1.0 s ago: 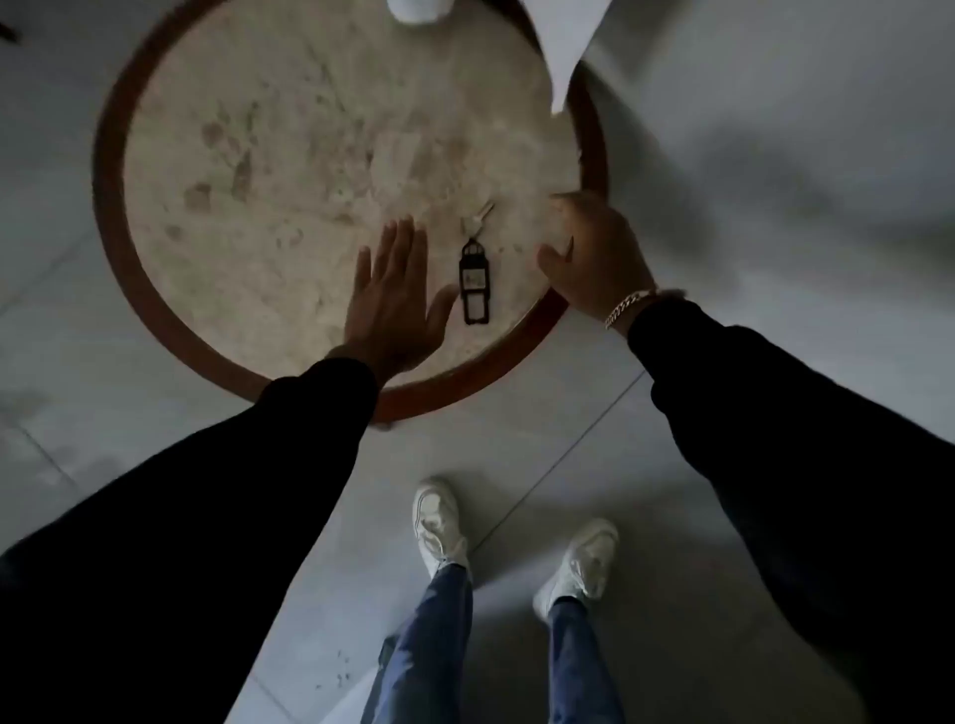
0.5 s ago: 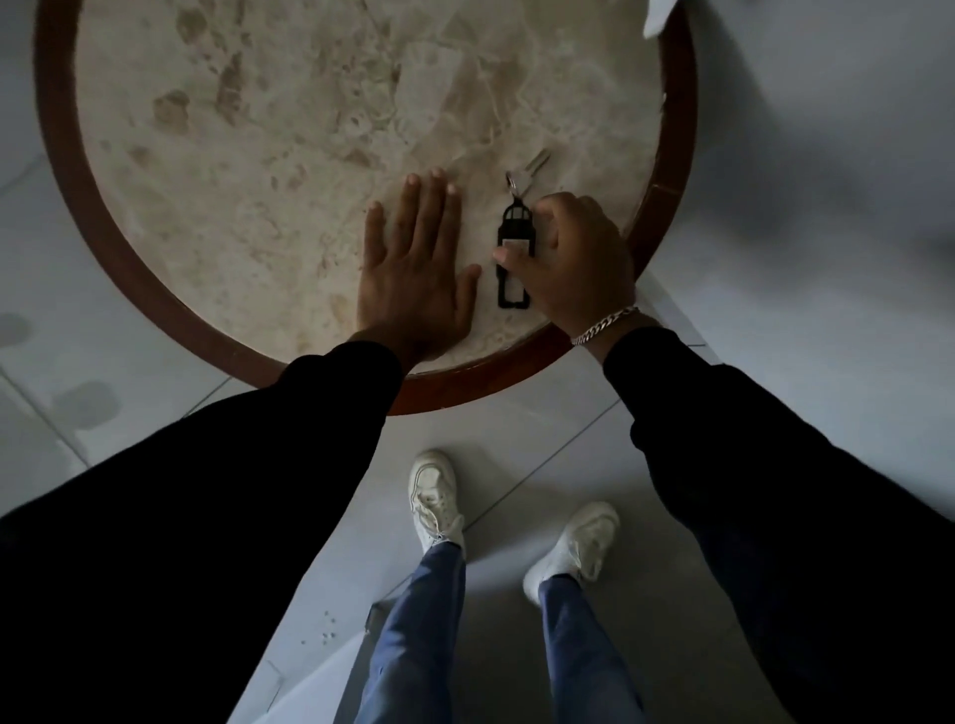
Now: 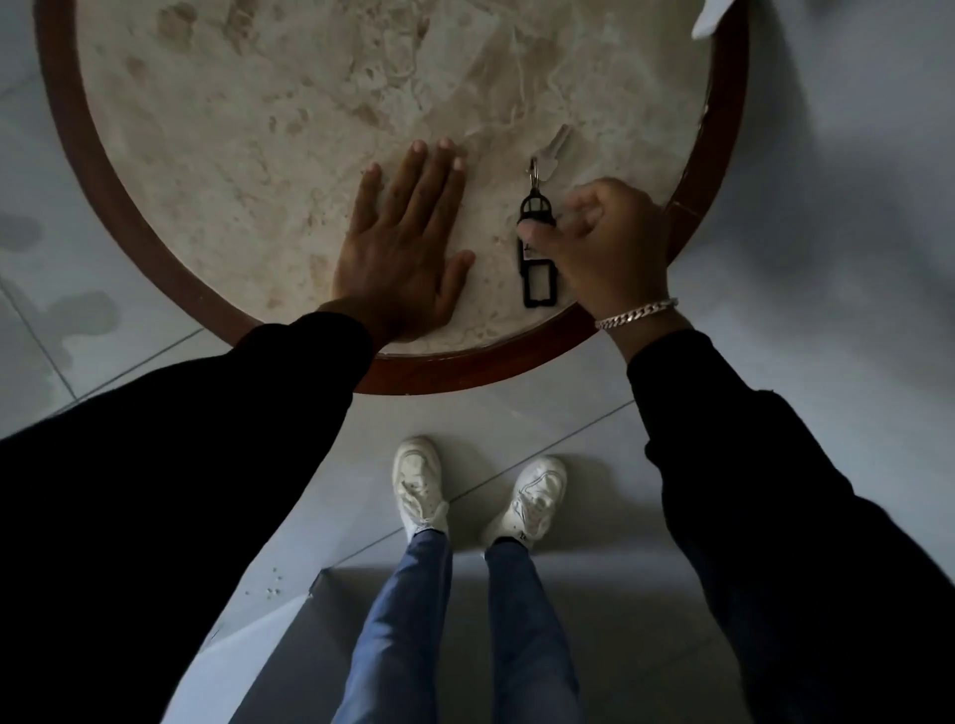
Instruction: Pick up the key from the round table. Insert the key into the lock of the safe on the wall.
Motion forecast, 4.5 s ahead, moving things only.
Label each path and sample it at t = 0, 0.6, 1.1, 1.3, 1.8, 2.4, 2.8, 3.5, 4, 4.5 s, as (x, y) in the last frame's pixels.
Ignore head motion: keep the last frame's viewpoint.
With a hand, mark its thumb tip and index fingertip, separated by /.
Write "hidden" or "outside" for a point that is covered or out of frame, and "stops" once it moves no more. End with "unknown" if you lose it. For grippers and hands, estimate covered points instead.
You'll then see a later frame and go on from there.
key with black tag keychain: (537, 239) (538, 251) (697, 362) outside hidden hidden hidden hidden hidden hidden
left hand: (467, 246)/(447, 159) (469, 247)/(451, 159) (589, 319)/(576, 176) (791, 416)/(744, 115) unknown
right hand: (522, 215)/(560, 204) (547, 222)/(548, 228) (741, 322)/(770, 326) unknown

